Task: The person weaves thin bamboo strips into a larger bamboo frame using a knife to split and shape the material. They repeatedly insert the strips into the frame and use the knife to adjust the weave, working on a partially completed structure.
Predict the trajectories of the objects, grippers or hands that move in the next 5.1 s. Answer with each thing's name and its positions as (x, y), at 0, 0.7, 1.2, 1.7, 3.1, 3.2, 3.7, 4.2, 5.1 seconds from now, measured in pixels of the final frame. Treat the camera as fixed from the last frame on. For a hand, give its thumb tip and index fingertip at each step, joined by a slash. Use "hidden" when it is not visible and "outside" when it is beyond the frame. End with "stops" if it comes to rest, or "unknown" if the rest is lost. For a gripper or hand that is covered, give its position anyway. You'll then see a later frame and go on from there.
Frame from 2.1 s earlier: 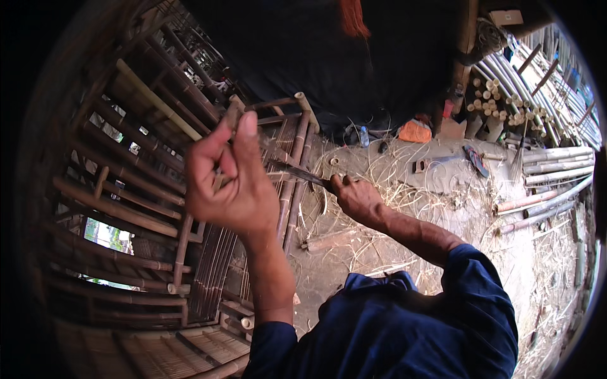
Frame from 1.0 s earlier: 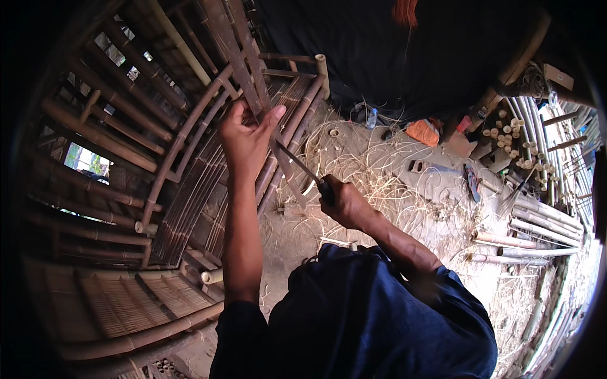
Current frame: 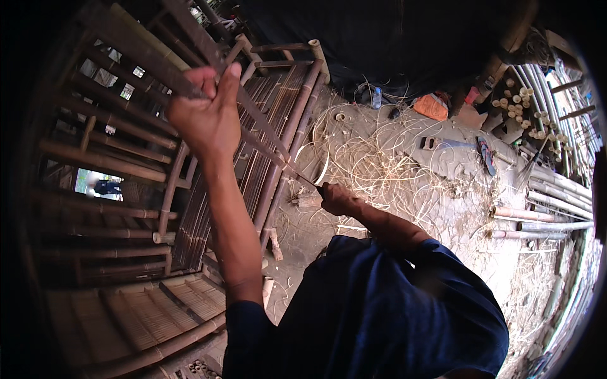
large knife with dark handle: (311, 184) (327, 172) (343, 176) (371, 201) (360, 184) (354, 179) (338, 184) (287, 110) (343, 120)
long thin bamboo strip: (223, 118) (243, 91) hidden hidden (212, 166) (208, 165) (210, 167) (264, 141) (268, 123)
long thin bamboo strip with pale edge: (242, 98) (254, 73) hidden hidden (208, 163) (203, 164) (209, 169) (201, 164) (201, 164)
left hand: (241, 67)/(218, 77) outside unknown
right hand: (323, 198)/(327, 193) (344, 182)/(345, 179) (355, 184)/(356, 181) (386, 217)/(389, 213) (362, 199)/(368, 201) (358, 195)/(363, 196) (335, 198)/(341, 202) (278, 112)/(278, 123) (329, 127)/(345, 123)

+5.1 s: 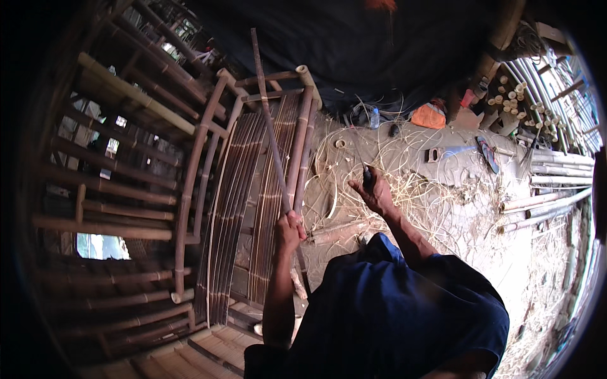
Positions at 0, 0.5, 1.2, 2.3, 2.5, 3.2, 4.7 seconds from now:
large knife with dark handle: (365, 170) (265, 229) (287, 159) (291, 185) (263, 226) (284, 145) (260, 222)
long thin bamboo strip: (282, 180) (264, 205) (281, 200) (270, 199) (262, 201) (272, 200) (254, 193)
left hand: (294, 212)/(300, 218) (276, 215)/(270, 202) (297, 244)/(286, 228) (291, 228)/(273, 204) (281, 218)/(265, 199) (288, 279)/(270, 252) (273, 216)/(254, 200)
right hand: (353, 181)/(366, 172) (291, 237)/(299, 215) (300, 168)/(317, 168) (300, 193)/(311, 184) (286, 225)/(297, 209) (298, 152)/(309, 144) (282, 229)/(294, 211)

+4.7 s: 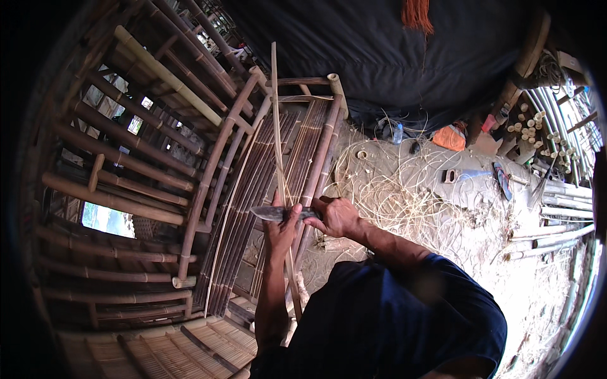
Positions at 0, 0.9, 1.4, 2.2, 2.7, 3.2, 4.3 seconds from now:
large knife with dark handle: (285, 213) (352, 67) (315, 163) (400, 41) (355, 93) (339, 104) (328, 143)
long thin bamboo strip: (283, 185) (319, 178) (296, 197) (333, 181) (319, 168) (294, 177) (303, 197)
left hand: (299, 208)/(281, 192) (305, 303)/(293, 278) (299, 250)/(301, 250) (297, 315)/(293, 298) (299, 286)/(300, 278) (291, 283)/(292, 276) (287, 251)/(277, 240)
right hand: (306, 222)/(318, 208) (361, 85)/(375, 94) (326, 165)/(338, 163) (401, 50)/(404, 72) (346, 103)/(341, 112) (324, 132)/(327, 133) (313, 160)/(319, 167)

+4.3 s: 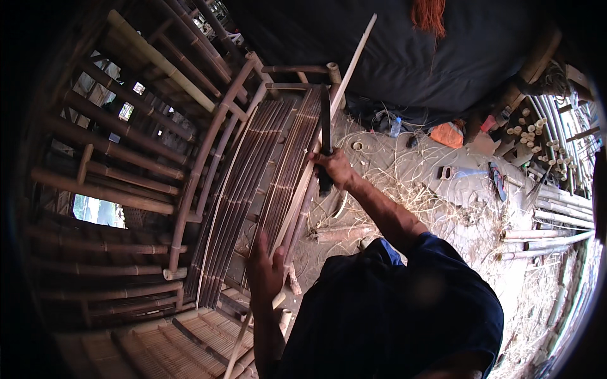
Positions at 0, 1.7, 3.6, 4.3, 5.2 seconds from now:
large knife with dark handle: (326, 137) (335, 127) (351, 146) (334, 105) (301, 149)
long thin bamboo strip: (299, 194) (327, 165) (313, 186) (318, 184) (301, 177)
left hand: (283, 251)/(272, 240) (310, 219)/(305, 203) (304, 264)/(306, 266) (307, 286)/(299, 276) (300, 210)/(307, 215)
right hand: (309, 155)/(316, 163) (325, 142)/(327, 150) (341, 158)/(350, 157) (345, 118)/(361, 128) (317, 163)/(333, 154)

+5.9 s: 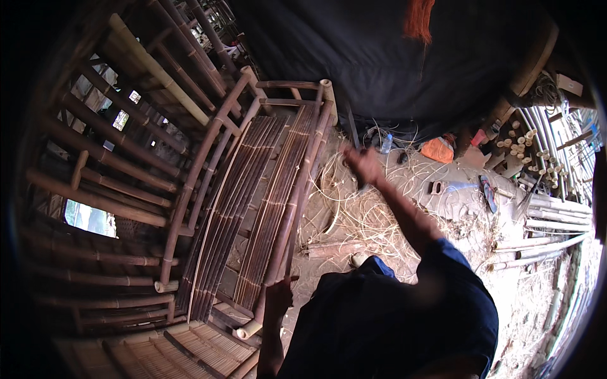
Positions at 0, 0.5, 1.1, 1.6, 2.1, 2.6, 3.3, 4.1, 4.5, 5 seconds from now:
large knife with dark handle: (353, 137) (329, 120) (296, 236) (320, 182) (350, 109) (300, 166) (321, 148) (340, 197) (336, 147) (299, 227)
long thin bamboo strip: (305, 194) (307, 200) (299, 213) (304, 214) (322, 201) (302, 196) (304, 205) (308, 209) (318, 202) (293, 212)
left hand: (289, 281)/(296, 280) (297, 300)/(304, 299) (308, 244)/(303, 236) (306, 271)/(303, 255) (296, 307)/(296, 295) (296, 235)/(298, 221) (297, 271)/(300, 262) (304, 260)/(311, 264) (287, 292)/(298, 298) (310, 242)/(303, 233)
right hand: (341, 153)/(346, 162) (316, 132)/(319, 141) (313, 236)/(327, 225) (328, 196)/(345, 195) (354, 126)/(368, 134) (296, 187)/(306, 198) (325, 164)/(340, 163) (330, 212)/(333, 216) (324, 158)/(324, 162) (314, 233)/(327, 227)

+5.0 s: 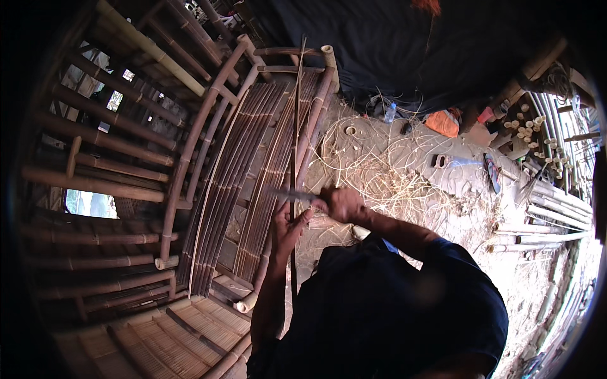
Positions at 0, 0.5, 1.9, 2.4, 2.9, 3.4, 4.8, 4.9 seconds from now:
large knife with dark handle: (299, 195) (298, 174) (319, 83) (340, 73) (294, 175) (358, 107) (265, 121) (266, 118)
long thin bamboo strip: (293, 180) (292, 181) (300, 161) (307, 161) (292, 157) hidden (233, 189) (230, 188)
left hand: (310, 212)/(303, 202) (306, 228)/(303, 211) (296, 205)/(302, 204) (300, 243)/(303, 230) (288, 234)/(296, 224) (192, 271)/(184, 264) (194, 273)/(204, 264) (189, 261)/(201, 255)
right hand: (314, 202)/(328, 196) (313, 176)/(326, 174) (325, 105)/(345, 112) (344, 79)/(362, 88) (317, 155)/(330, 145) (351, 125)/(354, 131) (256, 134)/(260, 136) (258, 130)/(261, 132)

